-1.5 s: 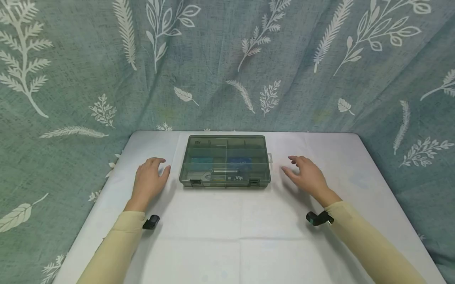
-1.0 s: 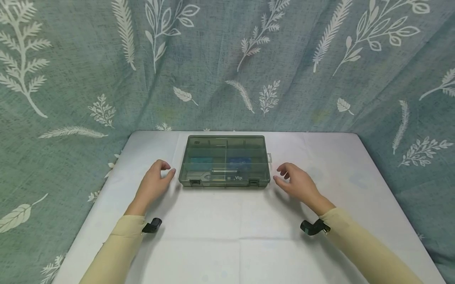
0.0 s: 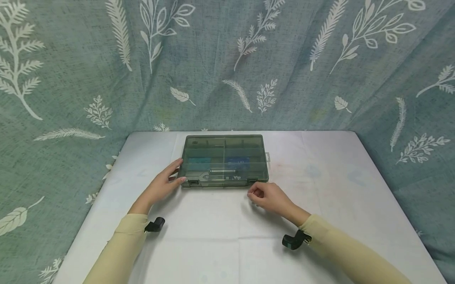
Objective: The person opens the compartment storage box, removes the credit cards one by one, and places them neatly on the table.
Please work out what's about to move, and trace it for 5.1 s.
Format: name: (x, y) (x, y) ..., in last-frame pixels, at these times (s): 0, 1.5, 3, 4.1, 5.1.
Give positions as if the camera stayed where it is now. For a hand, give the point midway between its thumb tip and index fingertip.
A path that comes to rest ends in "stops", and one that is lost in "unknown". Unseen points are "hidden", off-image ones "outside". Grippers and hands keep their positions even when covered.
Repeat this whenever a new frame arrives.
right hand: (239, 195) (199, 194) (184, 184) stops

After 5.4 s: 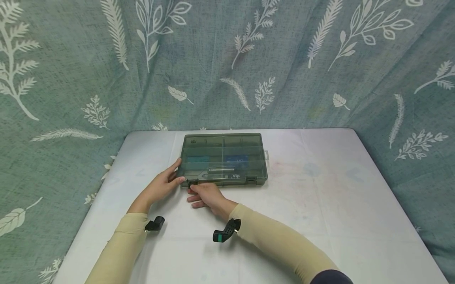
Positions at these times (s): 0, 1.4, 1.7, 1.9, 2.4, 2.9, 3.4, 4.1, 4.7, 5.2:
right hand: (181, 188) (196, 186) (202, 186) (206, 186) (216, 185) (227, 185) (235, 181) (236, 183) (237, 185) (244, 186)

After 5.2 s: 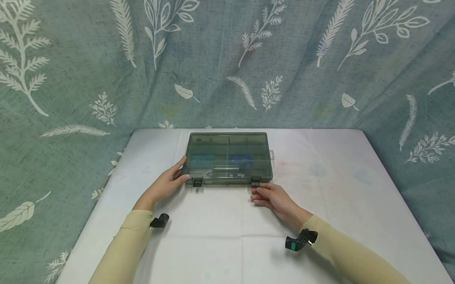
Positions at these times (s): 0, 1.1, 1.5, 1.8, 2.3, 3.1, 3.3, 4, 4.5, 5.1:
translucent green compartment storage box: hidden (229, 159) (229, 159) (229, 159) (228, 159) (228, 162) (228, 163) (228, 169) (227, 177) (227, 187)
right hand: (249, 186) (264, 168) (259, 171) (258, 171) (258, 171) (260, 172) (260, 173) (262, 173) (266, 171) (270, 165)

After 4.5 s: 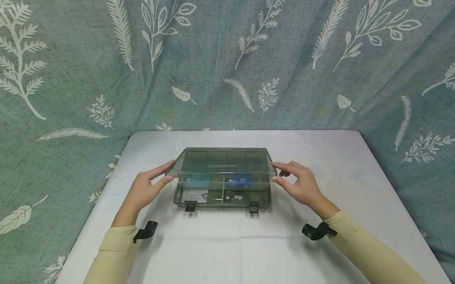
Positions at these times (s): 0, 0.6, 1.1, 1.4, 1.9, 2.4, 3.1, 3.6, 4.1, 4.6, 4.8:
translucent green compartment storage box: (225, 178) (225, 188) (225, 190) (225, 189) (224, 186) (224, 184) (224, 181) (224, 179) stops
left hand: (165, 168) (162, 163) (161, 156) (160, 149) (160, 138) (160, 135) (166, 125) (167, 122) (168, 125) (171, 132) (172, 134)
right hand: (264, 172) (267, 166) (267, 160) (268, 153) (267, 138) (266, 134) (264, 128) (265, 127) (263, 133) (262, 140) (261, 142)

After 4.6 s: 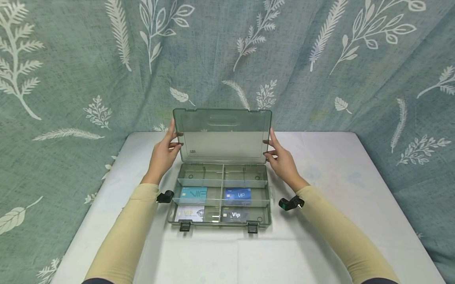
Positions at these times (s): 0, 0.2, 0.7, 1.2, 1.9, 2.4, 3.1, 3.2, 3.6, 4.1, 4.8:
left hand: (169, 133) (169, 135) (170, 138) (173, 145) (175, 151) (175, 154) (176, 156) (175, 157) (175, 159) (174, 162) (174, 174)
right hand: (260, 141) (259, 143) (258, 147) (257, 149) (255, 153) (254, 156) (254, 158) (255, 158) (255, 158) (256, 160) (254, 169)

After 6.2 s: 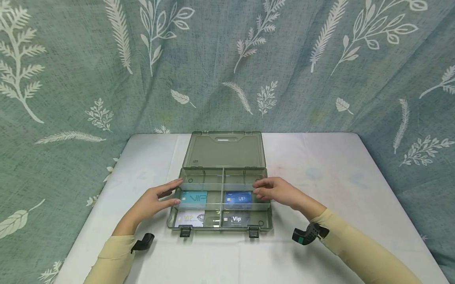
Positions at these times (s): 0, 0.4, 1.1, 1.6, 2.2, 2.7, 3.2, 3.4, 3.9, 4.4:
right hand: (245, 188) (244, 189) (237, 191) (239, 190) (236, 183) (227, 186) (226, 188) (226, 188) (229, 189) (236, 187)

